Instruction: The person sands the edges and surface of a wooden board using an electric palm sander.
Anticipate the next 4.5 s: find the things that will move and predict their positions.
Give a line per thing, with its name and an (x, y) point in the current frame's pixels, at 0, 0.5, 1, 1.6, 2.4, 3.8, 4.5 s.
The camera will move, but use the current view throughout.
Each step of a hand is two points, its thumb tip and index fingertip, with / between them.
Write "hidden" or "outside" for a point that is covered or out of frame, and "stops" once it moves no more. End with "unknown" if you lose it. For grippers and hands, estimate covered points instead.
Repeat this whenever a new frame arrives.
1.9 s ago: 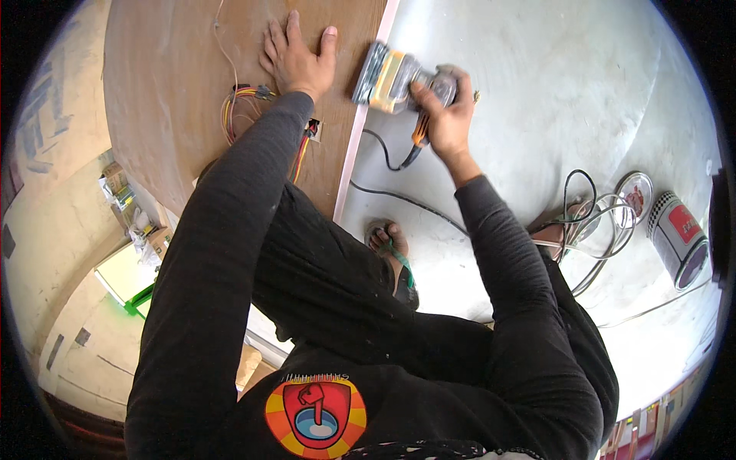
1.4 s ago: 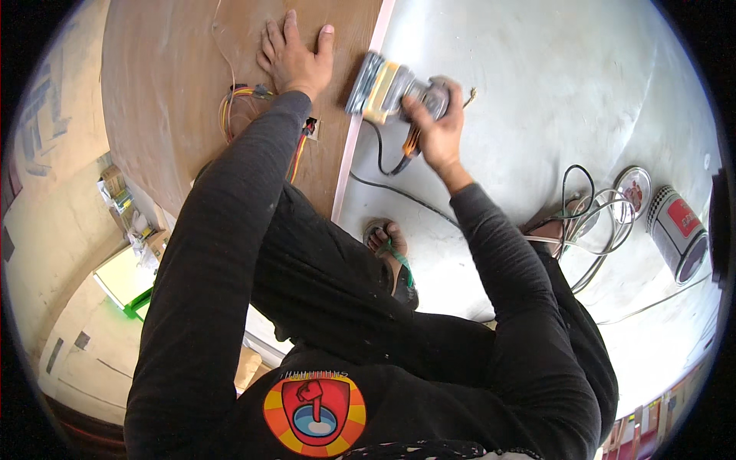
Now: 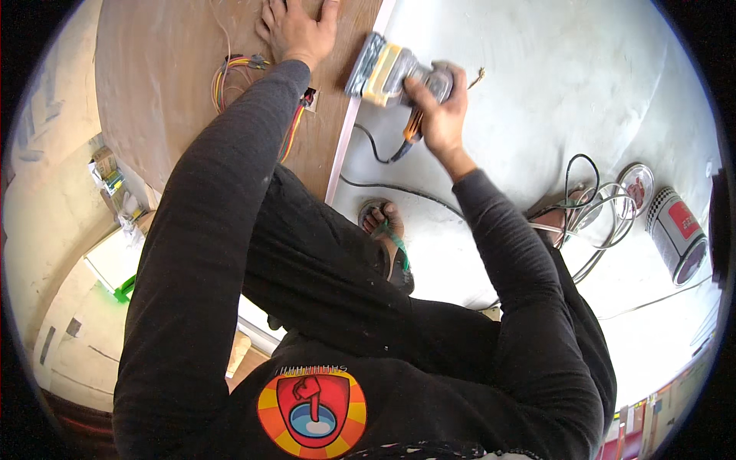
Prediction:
orange and grey electric palm sander: (394, 75) (395, 78) (376, 133) (367, 149) (378, 116) (385, 118) outside
right hand: (407, 85)/(432, 72) (405, 88)/(428, 76) (388, 137)/(409, 123) (383, 154)/(404, 138) (394, 130)/(413, 114) (402, 124)/(419, 107) outside

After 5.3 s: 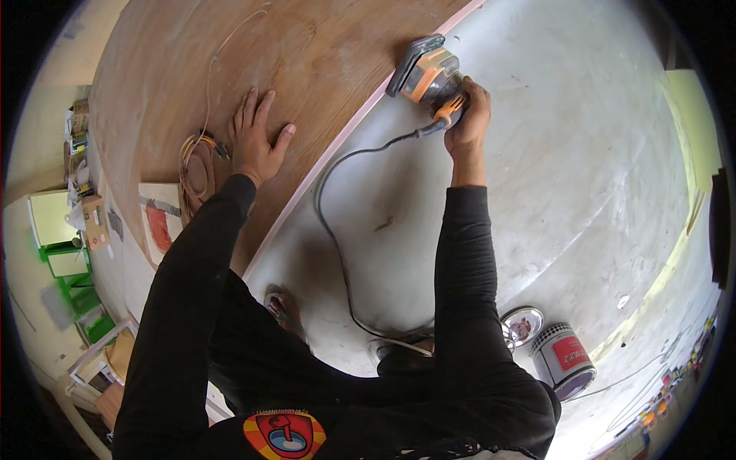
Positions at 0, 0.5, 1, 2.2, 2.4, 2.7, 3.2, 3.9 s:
orange and grey electric palm sander: (430, 77) (431, 71) (405, 95) (468, 40) (461, 43) (447, 59) (442, 60) (461, 47)
right hand: (464, 85)/(457, 81) (468, 76)/(461, 73) (447, 96)/(441, 95) (488, 43)/(495, 42) (483, 46)/(495, 48) (468, 61)/(484, 62) (463, 65)/(481, 65) (480, 55)/(496, 60)

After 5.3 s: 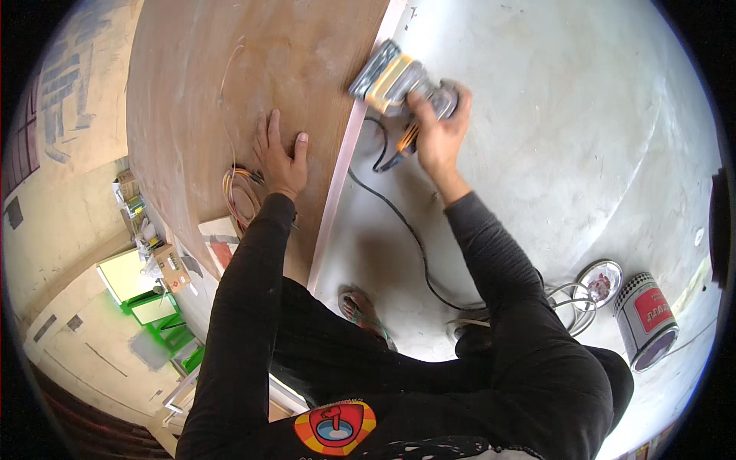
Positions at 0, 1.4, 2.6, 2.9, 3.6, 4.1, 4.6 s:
orange and grey electric palm sander: (399, 84) (397, 86) (377, 142) (367, 167) (363, 179) (354, 199) (380, 140)
right hand: (411, 97)/(440, 85) (411, 90)/(433, 75) (392, 154)/(420, 134) (380, 174)/(404, 152) (379, 189)/(400, 166) (370, 213)/(391, 188) (398, 153)/(416, 133)

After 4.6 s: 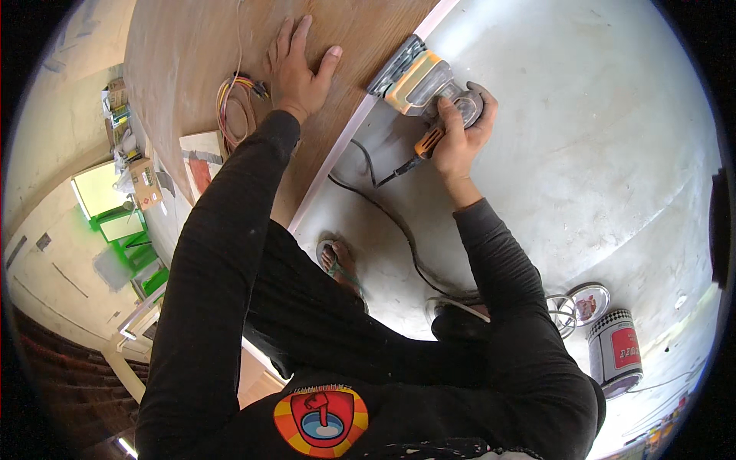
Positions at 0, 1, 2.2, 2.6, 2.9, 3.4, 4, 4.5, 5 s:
orange and grey electric palm sander: (422, 84) (387, 125) (437, 73) (408, 109) (435, 83) (385, 139) (390, 136) (454, 58) (381, 144)
right hand: (440, 104)/(463, 91) (411, 138)/(421, 135) (452, 99)/(483, 80) (425, 127)/(464, 101) (453, 105)/(482, 85) (400, 163)/(438, 131) (400, 162)/(441, 130) (470, 78)/(504, 59) (387, 171)/(428, 137)

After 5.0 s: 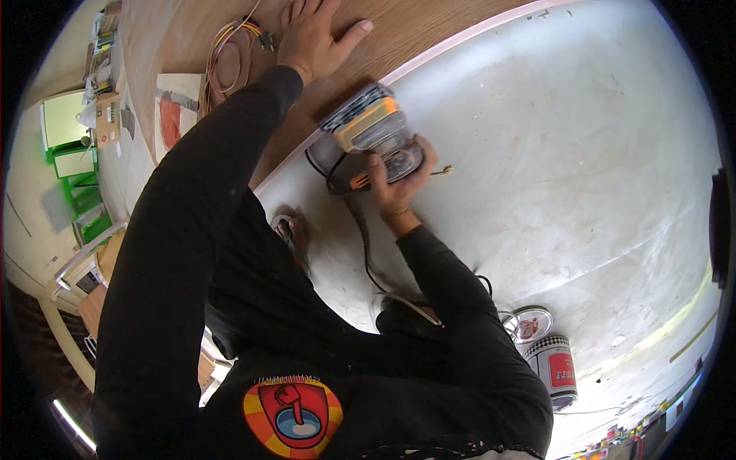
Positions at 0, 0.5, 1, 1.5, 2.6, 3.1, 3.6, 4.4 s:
orange and grey electric palm sander: (374, 130) (514, 48) (426, 90) (506, 47) (348, 143) (349, 142) (352, 140) (356, 135)
right hand: (372, 158)/(422, 136) (527, 68)/(548, 67) (444, 108)/(472, 104) (524, 70)/(539, 69) (367, 162)/(378, 156) (368, 163)/(378, 153) (379, 156)/(385, 147) (385, 154)/(388, 147)

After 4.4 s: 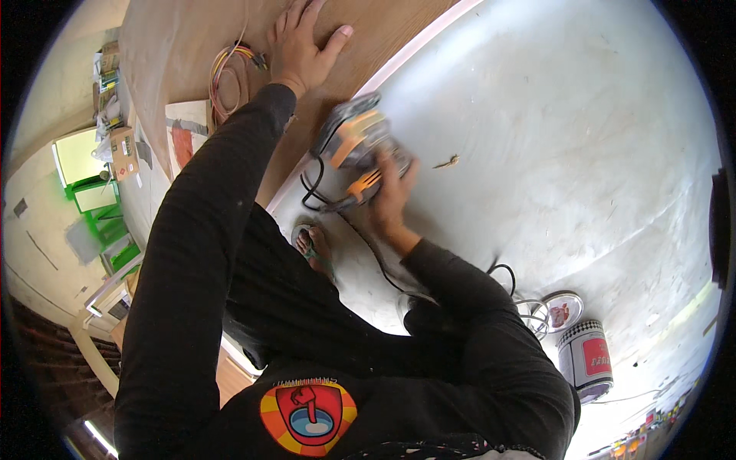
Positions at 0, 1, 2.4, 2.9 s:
orange and grey electric palm sander: (359, 137) (432, 64) (645, 119) (668, 79)
right hand: (389, 152)/(392, 145) (463, 82)/(469, 78) (678, 146)/(682, 138) (686, 127)/(691, 123)

